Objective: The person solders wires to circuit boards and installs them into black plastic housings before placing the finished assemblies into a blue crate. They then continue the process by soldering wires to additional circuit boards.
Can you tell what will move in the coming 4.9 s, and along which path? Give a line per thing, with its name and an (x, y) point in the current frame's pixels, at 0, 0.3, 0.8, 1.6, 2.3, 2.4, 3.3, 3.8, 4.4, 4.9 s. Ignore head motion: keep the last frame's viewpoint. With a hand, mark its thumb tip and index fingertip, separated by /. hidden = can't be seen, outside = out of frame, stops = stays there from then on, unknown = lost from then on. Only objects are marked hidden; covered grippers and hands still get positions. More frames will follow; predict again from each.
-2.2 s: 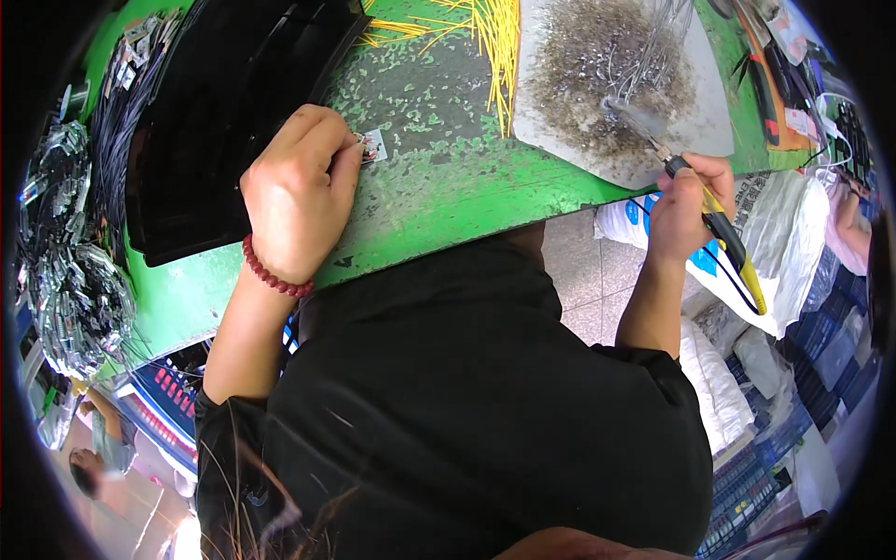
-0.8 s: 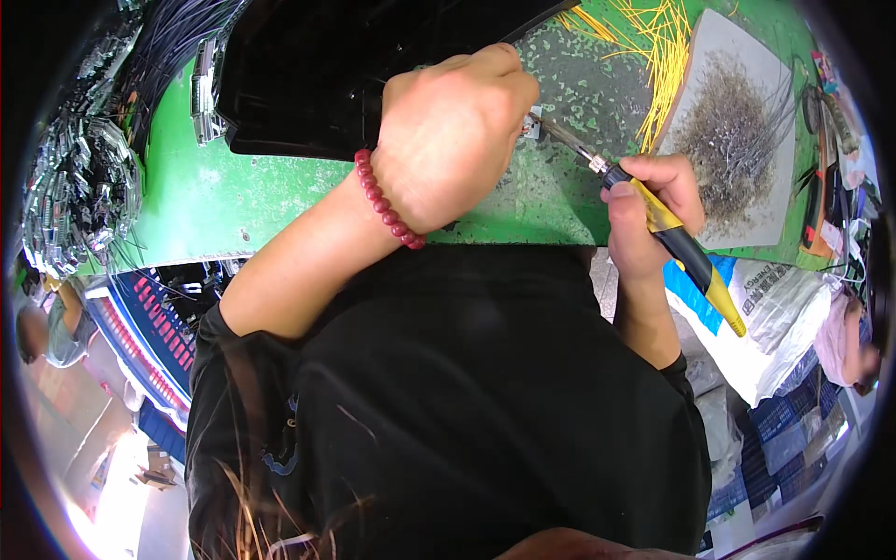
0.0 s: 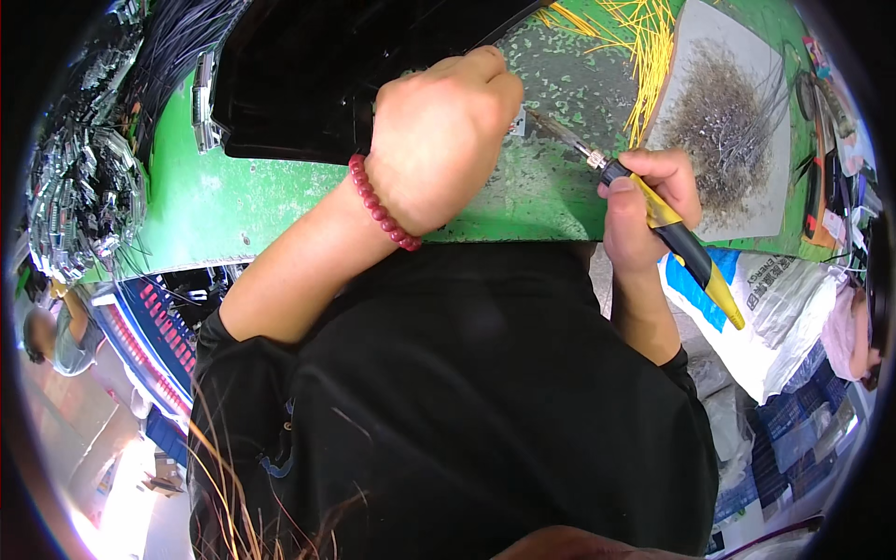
yellow and black soldering iron: (652, 209) (654, 210) (650, 210) (651, 215) (653, 220) (649, 223) (644, 221) (645, 218) (618, 198) (610, 149)
black plastic housing: (343, 59) (343, 59) (343, 59) (343, 59) (343, 59) (343, 59) (343, 59) (343, 59) (343, 59) (372, 24)
small white circuit board: (518, 122) (522, 124) (521, 124) (521, 123) (525, 121) (528, 125) (528, 125) (528, 124) (527, 113) (533, 111)

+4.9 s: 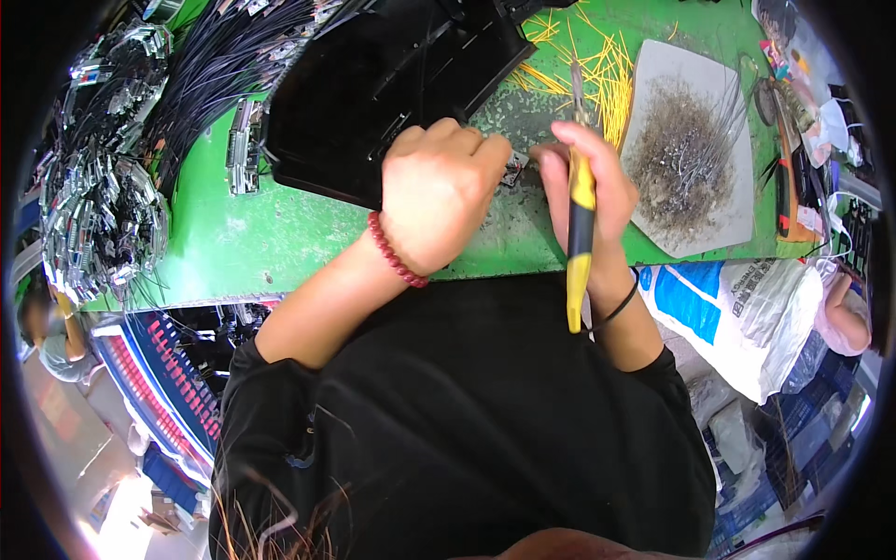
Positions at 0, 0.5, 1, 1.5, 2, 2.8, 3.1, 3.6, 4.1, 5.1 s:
yellow and black soldering iron: (581, 189) (563, 199) (562, 204) (564, 204) (562, 203) (598, 202) (584, 206) (602, 209) (600, 212) (630, 234)
black plastic housing: (385, 91) (398, 92) (401, 81) (379, 80) (395, 81) (380, 107) stops
thin black wire: hidden hidden hidden hidden (467, 57) (521, 144) (487, 165) (480, 175) (475, 173) (493, 172)
left hand: (488, 171)/(491, 163) (460, 154)/(463, 125) (461, 131)/(457, 119) (458, 124)/(442, 113) (448, 120)/(476, 98) (485, 138)/(488, 132) (509, 170)/(512, 159) (508, 188)/(503, 188) (513, 191)/(502, 194) (493, 172)/(487, 171)
right hand: (541, 160)/(553, 134) (531, 170)/(535, 153) (521, 171)/(531, 154) (521, 170)/(532, 151) (521, 169)/(532, 152) (552, 166)/(566, 143) (528, 181)/(543, 142) (536, 191)/(561, 147) (533, 204)/(568, 152) (601, 213)/(596, 157)

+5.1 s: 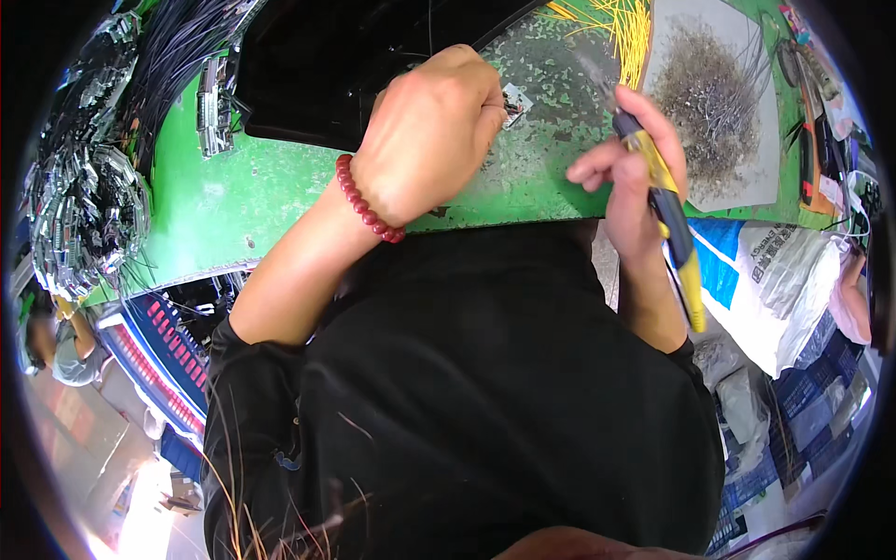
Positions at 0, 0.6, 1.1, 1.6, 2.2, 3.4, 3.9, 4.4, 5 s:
yellow and black soldering iron: (658, 179) (754, 249) (749, 244) (749, 239) (647, 228) (640, 223) stops
right hand: (624, 152)/(614, 90) (739, 213)/(748, 206) (734, 204)/(742, 198) (734, 201)/(742, 197) (606, 196)/(621, 179) (591, 194)/(613, 179) stops

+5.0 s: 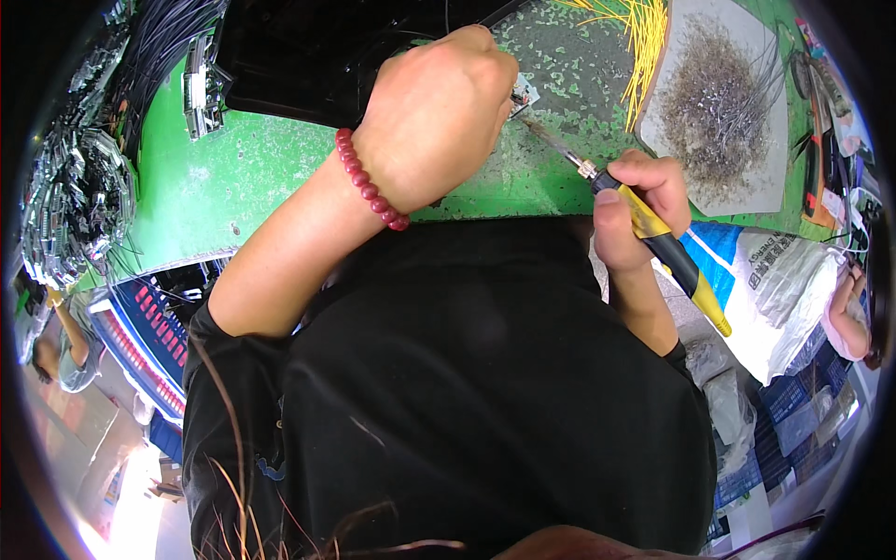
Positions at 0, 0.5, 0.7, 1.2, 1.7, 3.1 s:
yellow and black soldering iron: (641, 218) (646, 219) (650, 218) (648, 198) (637, 185) (784, 94)
right hand: (592, 188)/(614, 170) (593, 188)/(613, 170) (609, 192)/(626, 175) (610, 175)/(641, 125) (571, 141)/(580, 115) unknown

